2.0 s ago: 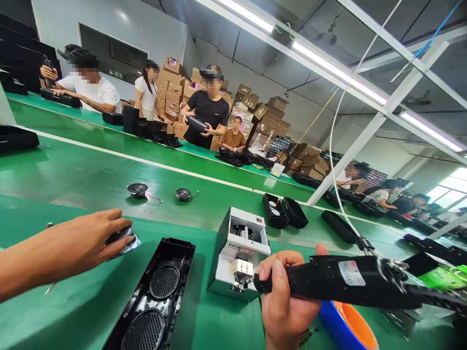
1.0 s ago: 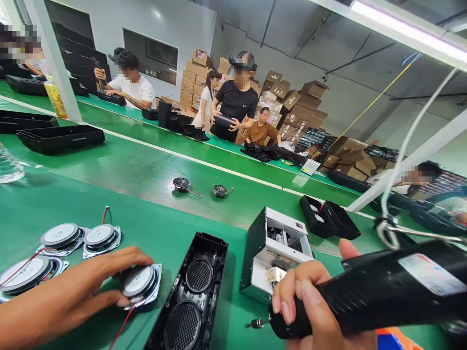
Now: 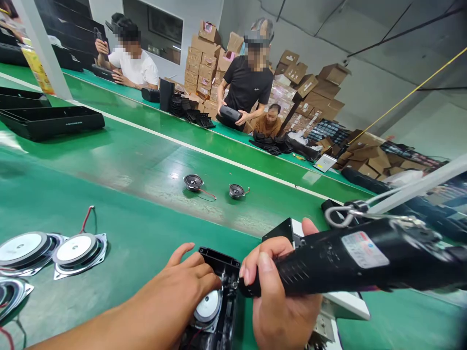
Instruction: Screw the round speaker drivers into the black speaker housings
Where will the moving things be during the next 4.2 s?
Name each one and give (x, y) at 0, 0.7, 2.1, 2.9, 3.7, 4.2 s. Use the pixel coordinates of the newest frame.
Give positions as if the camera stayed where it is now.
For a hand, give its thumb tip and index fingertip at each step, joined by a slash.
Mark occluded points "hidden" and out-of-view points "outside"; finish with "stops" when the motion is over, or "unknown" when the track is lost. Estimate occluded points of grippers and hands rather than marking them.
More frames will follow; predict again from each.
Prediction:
black electric screwdriver: (336, 261) (310, 252) (304, 258) (309, 263) (293, 250) (288, 252)
black speaker housing: (212, 306) (212, 306) (211, 318) (208, 321) (200, 334) (199, 337)
left hand: (198, 328)/(219, 299) (189, 335)/(225, 299) (188, 321)/(233, 306) (187, 317)/(230, 300) (181, 314)/(222, 300) (184, 311)/(220, 299)
right hand: (266, 246)/(312, 219) (252, 247)/(289, 220) (247, 259)/(252, 252) (244, 262)/(256, 249) (233, 263)/(250, 248) (231, 263)/(257, 241)

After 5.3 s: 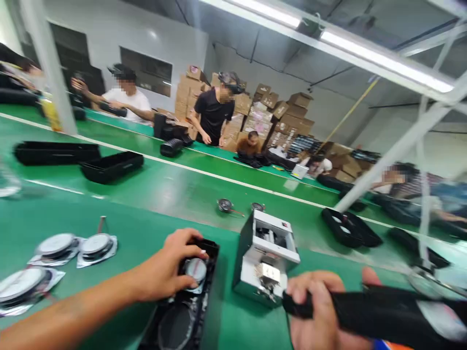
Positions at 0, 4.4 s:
black electric screwdriver: (379, 313) (334, 284)
black speaker housing: (184, 297) (191, 326)
round silver speaker driver: (195, 271) (202, 292)
round silver speaker driver: (97, 246) outside
left hand: (191, 285)/(207, 261) outside/(198, 349)
right hand: (320, 278)/(378, 270) (281, 272)/(310, 248)

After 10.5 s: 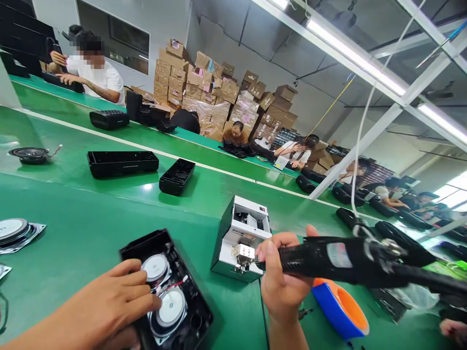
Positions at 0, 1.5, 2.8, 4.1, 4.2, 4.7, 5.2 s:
black electric screwdriver: (328, 261) (226, 307) (278, 314) (262, 277) (262, 273) (255, 280) (244, 265)
black speaker housing: (166, 292) (150, 300) (132, 309) (180, 306) (180, 307) (180, 308) (177, 303)
round silver speaker driver: (155, 268) (130, 285) (117, 308) (172, 342) stops
round silver speaker driver: (171, 307) (173, 299) (165, 301) (183, 282) stops
left hand: (140, 319)/(153, 320) (171, 344)/(187, 293) (163, 264)/(167, 274) (170, 296)/(188, 273) (169, 296)/(188, 274) (168, 296)/(187, 276) (165, 286)/(181, 267)
right hand: (269, 242)/(312, 227) (183, 306)/(190, 317) (229, 298)/(224, 311) (220, 266)/(236, 255) (217, 265)/(249, 243) (208, 269)/(227, 256) (208, 266)/(230, 243)

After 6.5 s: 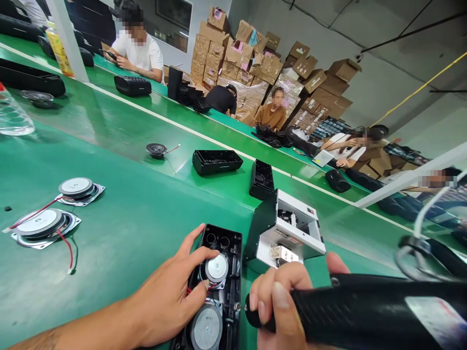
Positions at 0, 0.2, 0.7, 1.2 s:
black electric screwdriver: (361, 311) (346, 301) (327, 285) (285, 284)
left hand: (198, 276)/(215, 258) (198, 276)/(215, 257) (198, 269)/(218, 255) (204, 265)/(219, 251)
right hand: (282, 270)/(303, 261) (274, 266)/(310, 250) (264, 268)/(291, 251) (234, 278)/(247, 271)

